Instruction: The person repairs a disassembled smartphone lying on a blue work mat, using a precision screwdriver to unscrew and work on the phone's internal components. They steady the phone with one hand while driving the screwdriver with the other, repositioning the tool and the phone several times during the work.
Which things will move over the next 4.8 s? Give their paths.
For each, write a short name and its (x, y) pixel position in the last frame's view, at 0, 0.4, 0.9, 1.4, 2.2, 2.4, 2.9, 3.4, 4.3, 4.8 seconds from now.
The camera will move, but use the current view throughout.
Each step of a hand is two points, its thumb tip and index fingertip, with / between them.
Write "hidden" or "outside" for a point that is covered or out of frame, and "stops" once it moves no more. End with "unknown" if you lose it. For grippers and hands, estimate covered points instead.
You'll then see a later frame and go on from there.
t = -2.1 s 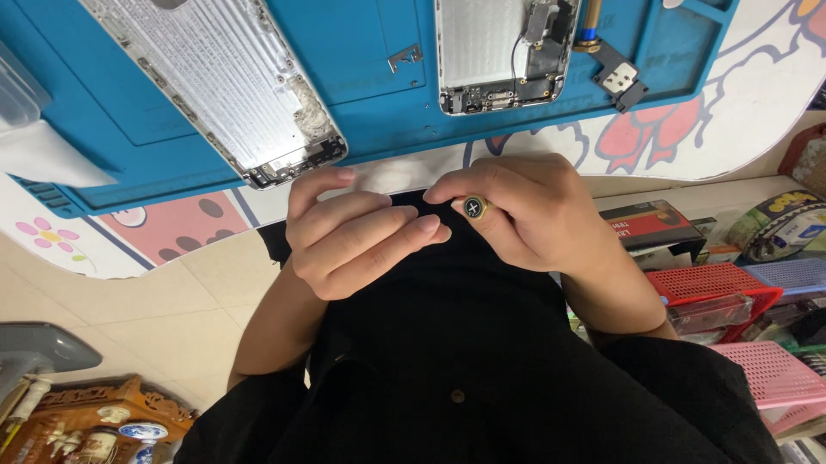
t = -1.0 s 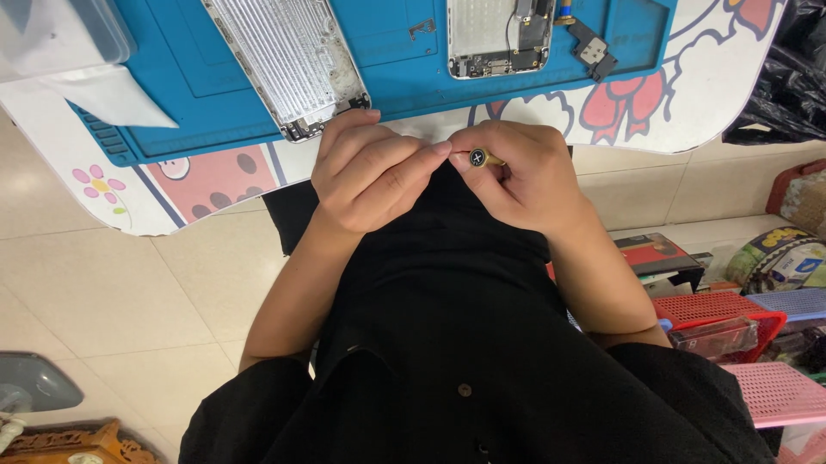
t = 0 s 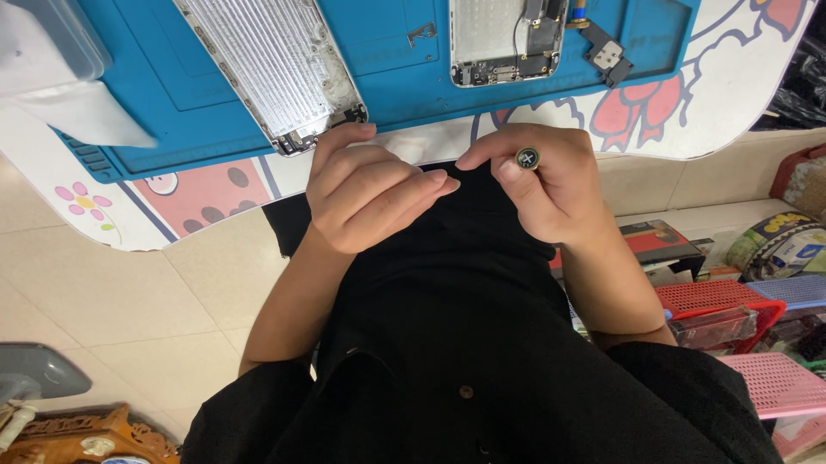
brass precision screwdriver: (528, 160) (503, 149) (486, 152) (519, 139) (573, 104) (608, 98) (615, 92) (611, 92) (612, 84) (610, 85)
left hand: (457, 186)/(442, 175) (438, 180)/(442, 172) (432, 184)/(438, 176) (432, 180)/(439, 173) (450, 183)/(448, 177) (451, 186)/(448, 183) (455, 172)/(458, 173) (460, 165)/(456, 161) (432, 118)/(419, 94) outside
right hand: (497, 160)/(474, 158) (466, 140)/(475, 92) (450, 142)/(458, 96) (478, 138)/(486, 108) (542, 111)/(528, 101) (642, 94)/(576, 92) (650, 88)/(581, 90) (642, 90)/(575, 91) (619, 101)/(570, 97) (596, 101)/(568, 96)

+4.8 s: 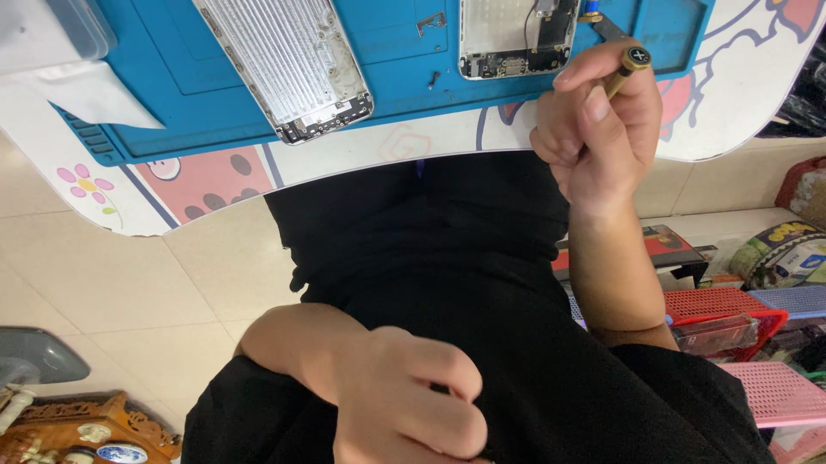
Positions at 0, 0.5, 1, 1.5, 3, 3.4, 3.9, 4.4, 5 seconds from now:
brass precision screwdriver: (617, 80) (629, 88) (588, 140) (573, 110) (578, 79) (579, 76) (579, 74) (582, 74) (567, 90)
left hand: (470, 453)/(459, 458) outside outside outside (432, 151)/(435, 137) (433, 127)/(444, 111) (432, 123)/(445, 96) (431, 129)/(443, 96) (427, 128)/(429, 110)
right hand: (603, 95)/(575, 91) (642, 94)/(567, 133) (675, 114)/(574, 137) (599, 101)/(572, 99) (592, 103)/(583, 64) (597, 96)/(580, 64) (597, 89)/(574, 64) (600, 89)/(576, 60) (560, 96)/(548, 80)

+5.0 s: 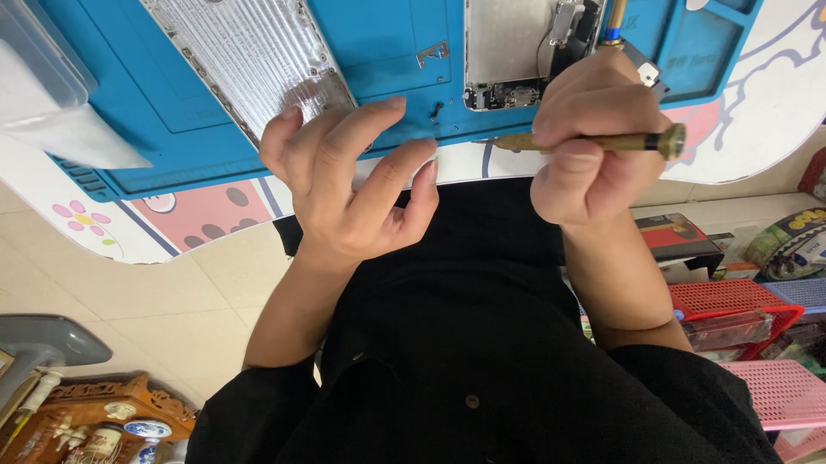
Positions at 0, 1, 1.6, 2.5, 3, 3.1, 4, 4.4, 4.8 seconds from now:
brass precision screwdriver: (581, 142) (526, 203) (511, 192) (563, 189) (591, 182) (594, 133) (574, 139) (574, 130) (574, 126)
left hand: (425, 163)/(427, 147) (425, 161)/(428, 119) (421, 156)/(431, 114) (430, 158)/(426, 110) (421, 165)/(431, 120) (425, 167)/(436, 118) (425, 172)/(443, 125) stops
right hand: (573, 156)/(559, 122) (482, 173)/(472, 147) (467, 170)/(465, 136) (518, 174)/(492, 142) (669, 228)/(558, 154) (569, 146)/(574, 98) (518, 137)/(522, 100) (529, 128)/(523, 98) (525, 116)/(522, 96)

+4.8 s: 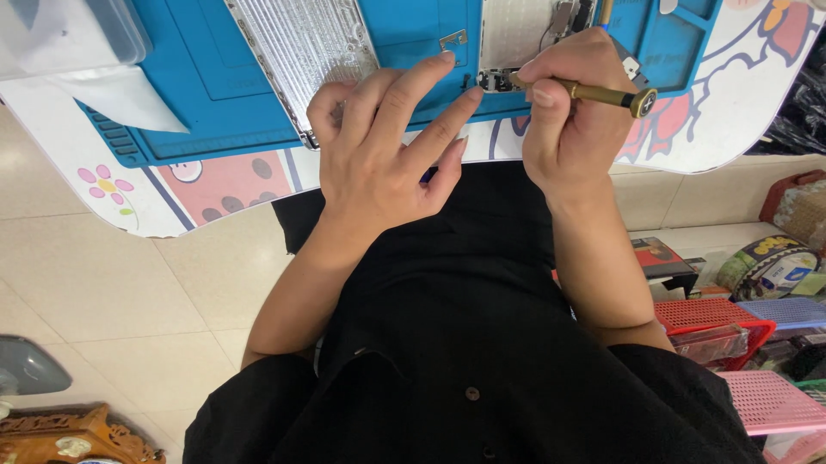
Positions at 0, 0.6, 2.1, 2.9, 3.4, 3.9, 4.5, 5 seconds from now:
brass precision screwdriver: (577, 90) (554, 98) (546, 83) (541, 121) (459, 243) (360, 302) (384, 276) (409, 271)
left hand: (447, 140)/(466, 98) (441, 141)/(464, 101) (433, 149)/(453, 105) (430, 151)/(450, 109) (273, 212)/(255, 199) (176, 64)/(139, 76) (152, 67)/(155, 73) (162, 26)/(168, 10)
right hand: (539, 78)/(532, 70) (483, 86)/(510, 56) (557, 105)/(534, 89) (521, 86)/(552, 113) (409, 213)/(453, 198) (318, 284)/(329, 276) (343, 258)/(349, 255) (362, 255)/(375, 252)

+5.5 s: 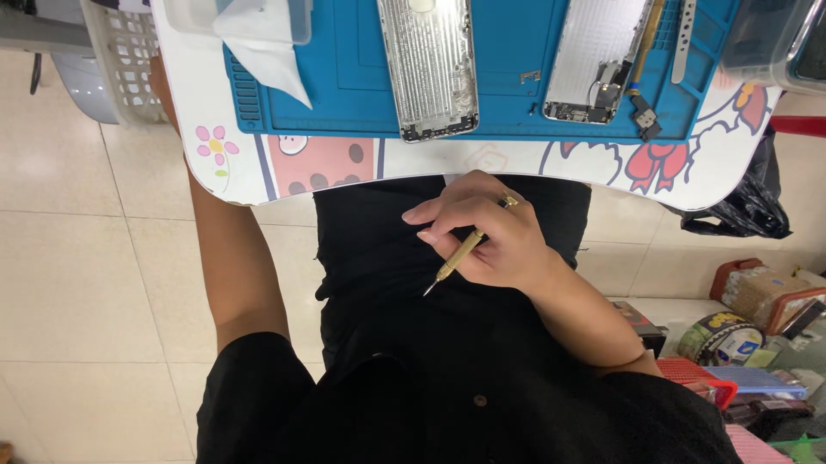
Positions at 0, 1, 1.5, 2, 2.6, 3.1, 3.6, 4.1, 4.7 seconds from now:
brass precision screwdriver: (467, 246) (448, 244) (458, 241) (469, 236) (474, 233) (507, 226) (670, 136) (644, 114) (632, 110)
left hand: (218, 43)/(199, 33) (182, 109)/(164, 93) (164, 114)/(145, 95) (149, 125)/(129, 103) (131, 143)/(110, 118) (81, 93)/(59, 65) (72, 109)/(48, 77) (454, 155)/(464, 150) (542, 168)/(546, 149)
right hand: (423, 232)/(435, 228) (407, 231)/(420, 229) (418, 228)/(434, 226) (430, 220)/(447, 219) (433, 219)/(450, 216) (489, 210)/(496, 152) (690, 118)/(810, 86) (711, 118)/(636, 104) (632, 103)/(605, 97)

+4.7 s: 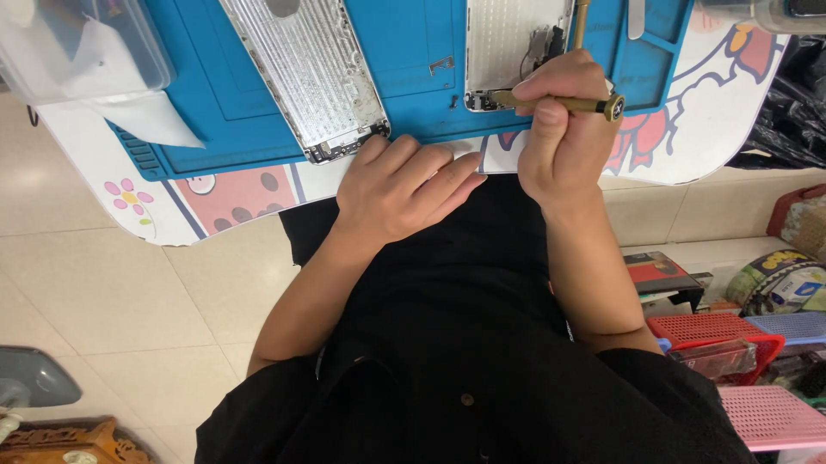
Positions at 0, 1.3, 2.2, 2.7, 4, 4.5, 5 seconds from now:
brass precision screwdriver: (558, 103) (542, 93) hidden hidden (555, 88) (592, 125) (595, 126)
left hand: (475, 174)/(471, 156) (468, 173)/(456, 166) (465, 178)/(441, 181) (460, 178)/(439, 181) (469, 177)/(456, 171) (472, 110)/(472, 105) (435, 98)/(448, 101)
right hand: (549, 98)/(532, 88) (501, 89)/(519, 91) (485, 110)/(499, 81) (482, 118)/(435, 82) (568, 95)/(575, 90) (609, 126)/(608, 111) (618, 138)/(613, 114)

